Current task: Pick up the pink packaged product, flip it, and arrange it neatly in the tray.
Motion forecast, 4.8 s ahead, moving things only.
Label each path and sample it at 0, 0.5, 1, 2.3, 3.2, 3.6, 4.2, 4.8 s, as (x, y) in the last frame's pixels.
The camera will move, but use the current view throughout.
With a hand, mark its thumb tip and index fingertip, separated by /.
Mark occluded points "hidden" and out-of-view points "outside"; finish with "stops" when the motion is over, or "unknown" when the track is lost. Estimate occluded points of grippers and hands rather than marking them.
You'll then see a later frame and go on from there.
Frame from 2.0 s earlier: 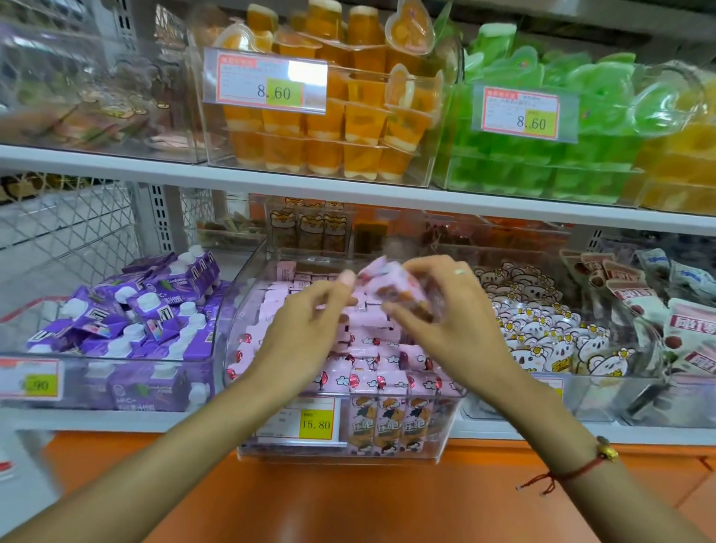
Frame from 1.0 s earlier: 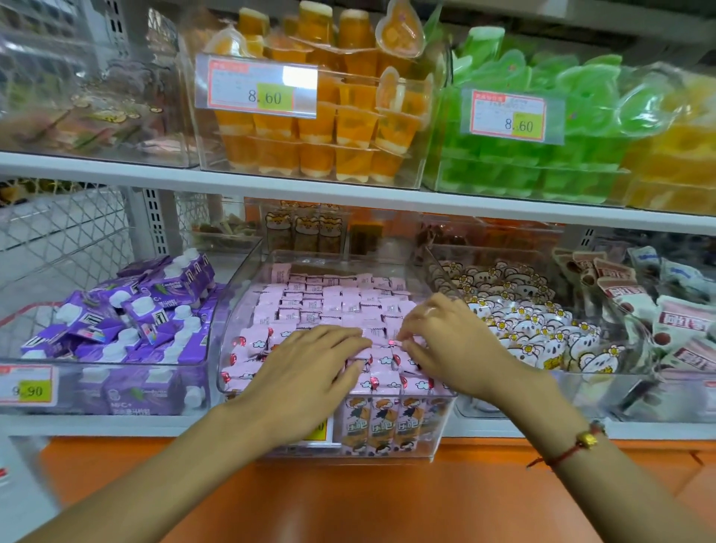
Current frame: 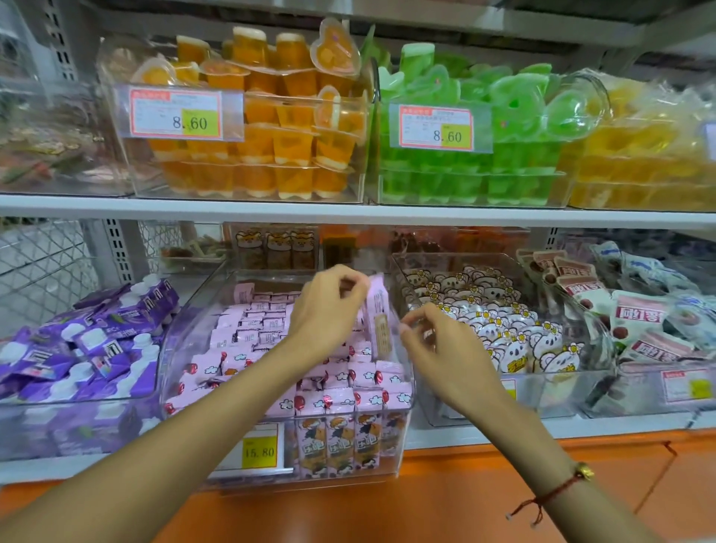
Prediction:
pink snack packet: (379, 318) (365, 294) (359, 291) hidden hidden hidden hidden hidden
left hand: (367, 275)/(372, 278) (321, 264)/(331, 272) (328, 283)/(337, 291) (382, 359)/(388, 342) (184, 357)/(193, 341) (197, 355)/(207, 332) (191, 357)/(198, 336) (189, 358)/(194, 336)
right hand: (397, 323)/(401, 325) (368, 303)/(363, 310) (430, 261)/(377, 278) (395, 336)/(400, 332) (406, 352)/(400, 342) (363, 306)/(372, 286) (237, 353)/(230, 341) (224, 329)/(226, 341)

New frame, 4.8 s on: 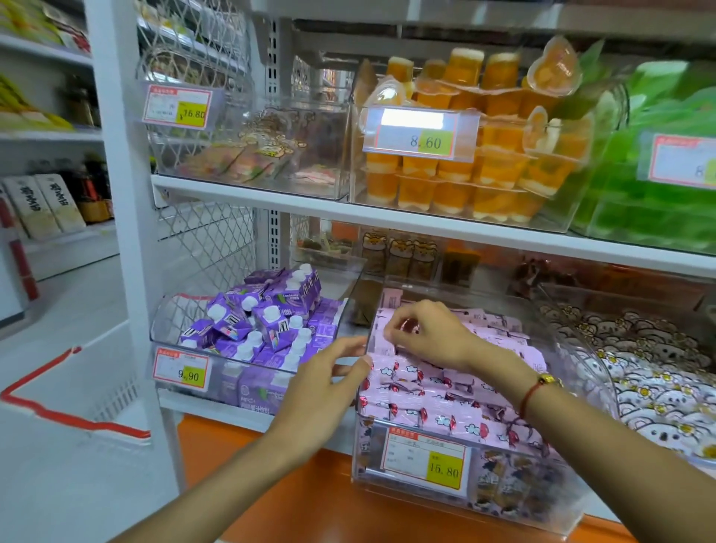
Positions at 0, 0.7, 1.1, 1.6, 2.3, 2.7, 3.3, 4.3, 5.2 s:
pink snack packet: (384, 335) (419, 310) (394, 326) (432, 308) (389, 355) hidden hidden hidden hidden
left hand: (370, 356)/(379, 336) (402, 365)/(383, 289) (375, 312)/(384, 325) (357, 314)/(361, 311) (375, 359)/(378, 345) (376, 360)/(379, 345) (375, 359)/(377, 338) (414, 336)/(411, 354) (370, 358)/(373, 338)
right hand: (386, 331)/(386, 343) (467, 285)/(450, 283) (443, 295)/(443, 266) (425, 316)/(434, 296) (382, 344)/(390, 361) (403, 360)/(404, 351) (414, 311)/(411, 321) (432, 335)/(421, 293) (409, 336)/(409, 321)

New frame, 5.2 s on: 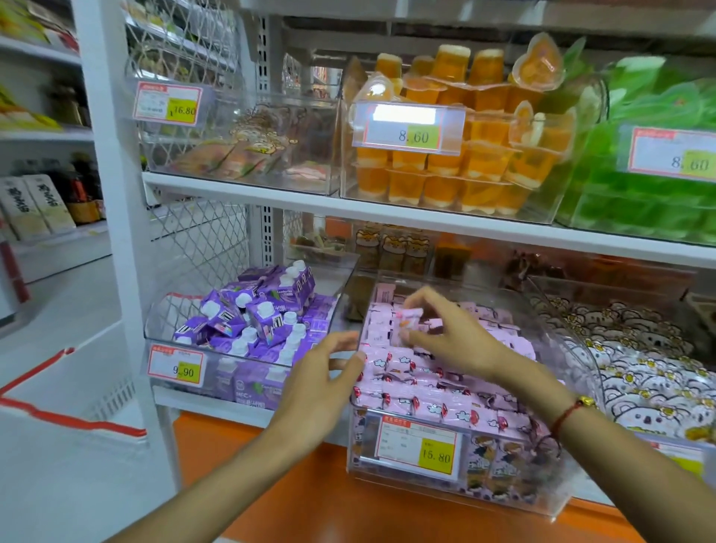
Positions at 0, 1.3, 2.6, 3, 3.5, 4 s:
pink snack packet: hidden (424, 333) (459, 308) (504, 322) (444, 332) (448, 335)
left hand: (363, 350)/(366, 330) (434, 301)/(429, 304) (443, 320)/(445, 298) (416, 306)/(433, 300) (396, 327)/(407, 329) (431, 351)/(438, 343)
right hand: (401, 328)/(401, 314) (439, 368)/(428, 355) (527, 286)/(463, 312) (517, 319)/(517, 319) (441, 331)/(449, 313) (459, 337)/(453, 306)

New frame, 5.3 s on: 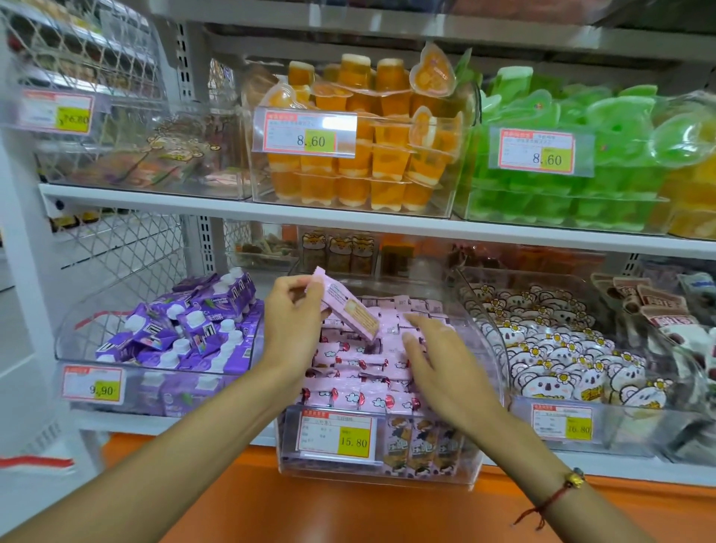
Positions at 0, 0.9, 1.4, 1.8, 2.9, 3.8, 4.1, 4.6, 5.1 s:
pink snack packet: (346, 305) (381, 310) (399, 315) (368, 330) hidden hidden hidden hidden hidden
pink snack packet: hidden hidden hidden hidden (391, 341) (380, 300) (394, 303) (385, 303) (411, 304)
left hand: (315, 279)/(318, 278) (363, 294)/(356, 279) (351, 342)/(342, 356) (344, 338)/(350, 341) (378, 363)/(392, 354) (381, 306)/(380, 295) (376, 291)/(394, 315) (390, 305)/(384, 279) (381, 355)/(386, 350)
right hand: (402, 332)/(401, 310) (394, 313)/(374, 313) (397, 309)/(411, 304) (361, 343)/(364, 311) (389, 334)/(391, 338) (430, 276)/(420, 281) (405, 294)/(406, 290) (383, 321)/(389, 265) (397, 294)/(428, 268)

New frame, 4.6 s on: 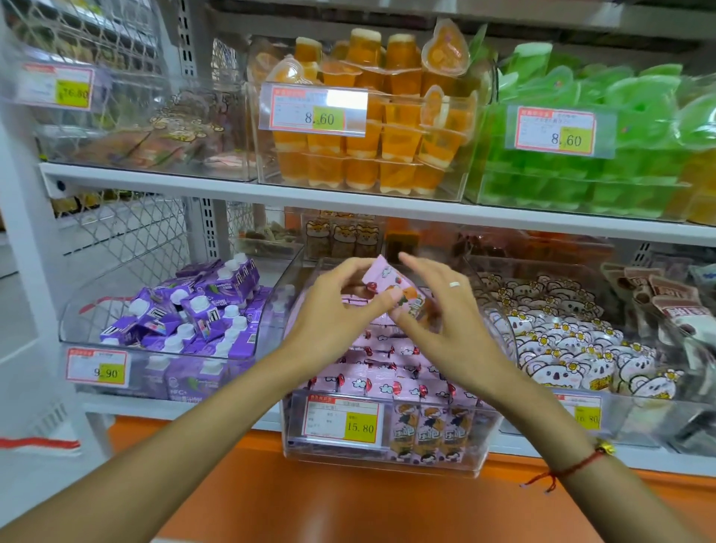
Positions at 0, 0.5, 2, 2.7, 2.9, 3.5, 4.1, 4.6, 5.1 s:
pink snack packet: (394, 289) (419, 291) hidden hidden hidden hidden hidden hidden hidden
pink snack packet: hidden hidden (418, 330) (432, 295) (410, 280) (419, 287) (423, 302) (419, 341) hidden
left hand: (399, 290)/(393, 264) (388, 342)/(393, 337) (414, 357)/(425, 343) (416, 333)/(431, 278) (394, 288)/(399, 270) (367, 259)/(396, 286) (403, 349)/(412, 338) (402, 348)/(415, 334) (408, 307)/(418, 298)
right hand: (392, 307)/(398, 250) (404, 280)/(437, 254) (418, 311)/(422, 319) (479, 266)/(468, 265) (465, 258)/(456, 259) (404, 299)/(417, 273) (416, 290)/(426, 269) (418, 329)/(408, 326) (422, 375)/(413, 340)

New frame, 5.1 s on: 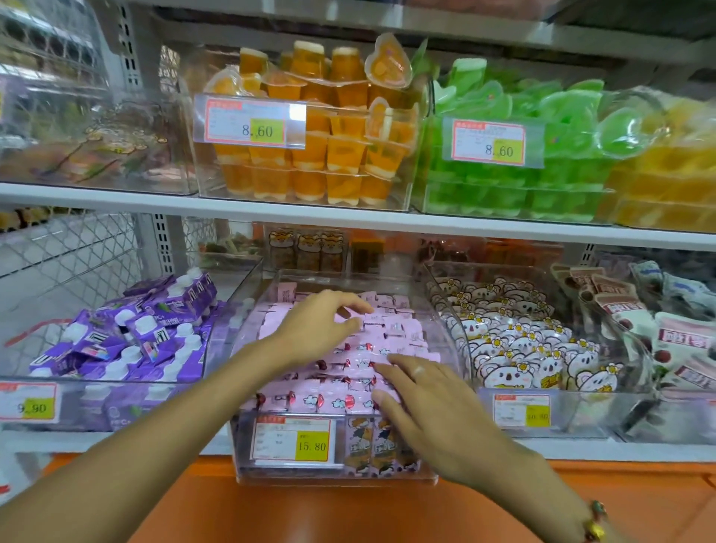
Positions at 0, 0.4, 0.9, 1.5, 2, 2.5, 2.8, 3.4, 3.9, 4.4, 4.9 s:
pink snack packet: hidden hidden (378, 298) (408, 309) (423, 314) (414, 316) (393, 339) hidden hidden hidden hidden
left hand: (363, 317)/(374, 307) (404, 343)/(400, 342) (346, 266)/(351, 268) (372, 275)/(384, 295) (388, 288)/(400, 306) (381, 347)/(380, 348) (374, 335)/(382, 329) (405, 328)/(411, 323) (418, 331)/(419, 338) (423, 343)/(423, 344) (412, 290)/(411, 295)
right hand: (374, 386)/(368, 350) (374, 385)/(369, 358) (372, 380)/(368, 352) (427, 310)/(428, 308) (442, 304)/(454, 290) (406, 318)/(418, 293) (388, 340)/(386, 326) (413, 387)/(397, 370) stops

